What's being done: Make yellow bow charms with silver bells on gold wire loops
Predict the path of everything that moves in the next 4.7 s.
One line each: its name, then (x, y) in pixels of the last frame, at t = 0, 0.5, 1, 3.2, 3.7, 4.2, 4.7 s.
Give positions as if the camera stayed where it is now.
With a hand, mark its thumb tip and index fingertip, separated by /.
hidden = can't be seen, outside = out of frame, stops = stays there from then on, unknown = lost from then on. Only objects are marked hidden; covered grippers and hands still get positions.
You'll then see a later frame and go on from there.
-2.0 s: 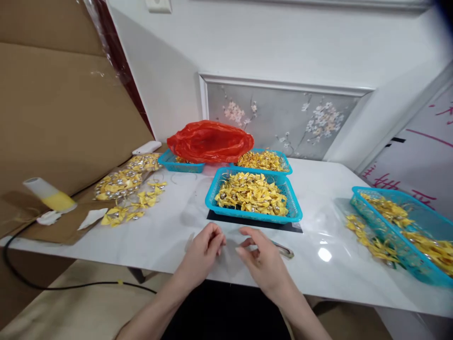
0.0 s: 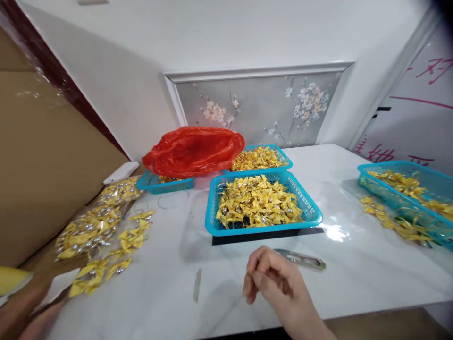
thin needle with thread: hidden (273, 282) (272, 278) hidden hidden (280, 299) hidden
right hand: (255, 272)/(262, 293) (270, 243)/(282, 260) (270, 235)/(280, 248) unknown

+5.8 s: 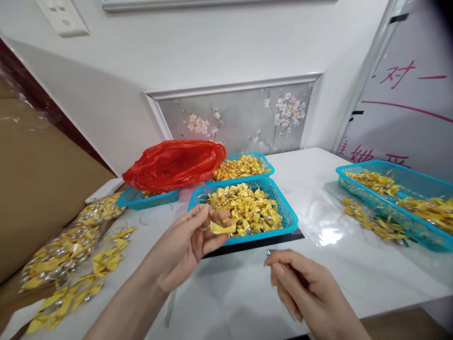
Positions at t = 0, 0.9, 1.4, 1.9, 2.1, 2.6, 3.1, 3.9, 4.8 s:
yellow bow with silver bell and gold loop: (222, 227) (212, 327) (206, 315) (199, 316) (196, 318) (211, 315) (211, 336) (187, 332) (179, 332)
thin needle with thread: hidden hidden outside (220, 332) hidden hidden hidden hidden hidden
left hand: (212, 209)/(216, 213) (206, 314)/(214, 289) (217, 329)/(207, 296) (207, 322)/(197, 298) (207, 326)/(196, 307) outside/(192, 292) outside/(217, 317) (185, 338)/(190, 307) outside/(174, 324)
right hand: (274, 261)/(266, 272) (215, 302)/(225, 325) (221, 322)/(225, 337) (226, 328)/(211, 333) (214, 336)/(212, 338) (230, 323)/outside (231, 314)/outside (242, 321)/(224, 301) outside

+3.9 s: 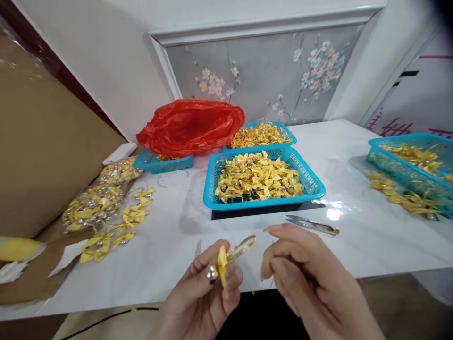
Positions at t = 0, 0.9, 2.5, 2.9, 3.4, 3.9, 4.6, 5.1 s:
yellow bow with silver bell and gold loop: (222, 265) (218, 264) (241, 269) (247, 269) (247, 269) (248, 269) (249, 272) (249, 274)
left hand: (223, 269)/(221, 248) (235, 275)/(212, 257) (245, 288)/(236, 265) (234, 256)/(245, 270) (239, 262)/(250, 272) (242, 263)/(254, 270) stops
right hand: (279, 259)/(261, 242) (242, 271)/(240, 290) (261, 266)/(249, 282) (260, 269)/(256, 286) (258, 269)/(251, 285) (263, 269)/(254, 286) (261, 269)/(251, 286) (260, 270)/(249, 287)

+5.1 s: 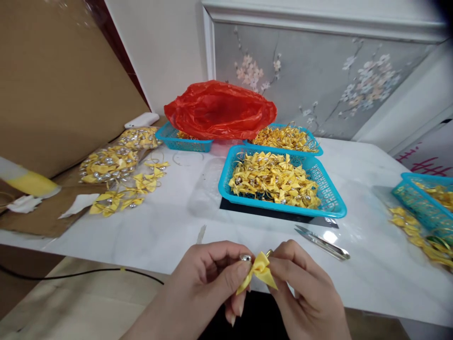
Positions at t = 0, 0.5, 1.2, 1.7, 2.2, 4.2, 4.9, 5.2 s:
yellow bow with silver bell and gold loop: (258, 268) (255, 255) (246, 243) (252, 248) (250, 246) (248, 258) (245, 251) (243, 249)
left hand: (258, 257)/(266, 263) (250, 252)/(255, 255) (237, 243)/(244, 239) (243, 252)/(247, 244) (246, 257)/(251, 247) (241, 260)/(239, 240) (234, 250)/(241, 249) (235, 247)/(235, 244)
right hand: (269, 267)/(256, 280) (277, 262)/(267, 249) unknown

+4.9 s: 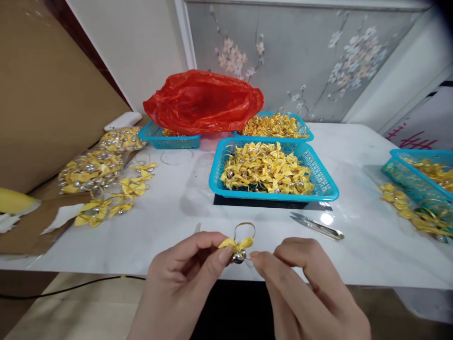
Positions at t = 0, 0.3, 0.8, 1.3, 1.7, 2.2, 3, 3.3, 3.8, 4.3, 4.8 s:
thin needle with thread: (248, 261) (249, 257) (250, 255) (249, 252) (248, 249) (247, 253) (247, 251) (247, 253) stops
left hand: (226, 248)/(232, 246) (227, 245)/(227, 242) (226, 245)/(223, 242) (227, 247)/(230, 244) (229, 248)/(238, 248) (230, 241)/(227, 241) (232, 243)/(228, 241) (230, 244)/(227, 242) (232, 244)/(227, 240) (227, 249)/(226, 244) (232, 249)/(232, 248)
right hand: (269, 258)/(255, 264) (266, 253)/(258, 257) (266, 249)/(259, 257) (263, 248)/(258, 259) (265, 254)/(254, 251) (268, 253)/(257, 258) (261, 250)/(254, 252) (266, 253)/(257, 257) (262, 251)/(258, 267) (263, 255)/(259, 261) (264, 254)/(260, 259)

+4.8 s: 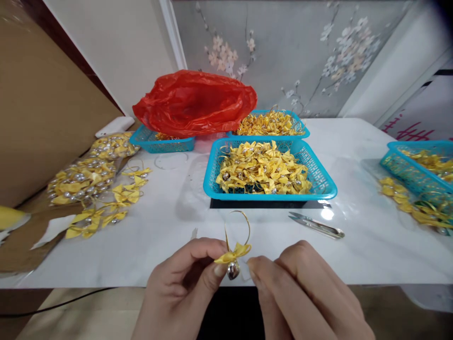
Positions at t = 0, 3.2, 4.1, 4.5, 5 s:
yellow bow with silver bell and gold loop: (233, 257) (243, 259) (253, 285) (250, 289) (254, 280)
thin needle with thread: (244, 265) hidden hidden (254, 221) hidden
left hand: (228, 259)/(227, 258) (227, 252)/(214, 240) (239, 263)/(228, 256) (237, 268)/(231, 261) (243, 279)/(254, 278)
right hand: (261, 264)/(256, 271) (265, 259)/(257, 241) (245, 205)/(255, 215) (249, 203)/(259, 207) (274, 247)/(259, 249)

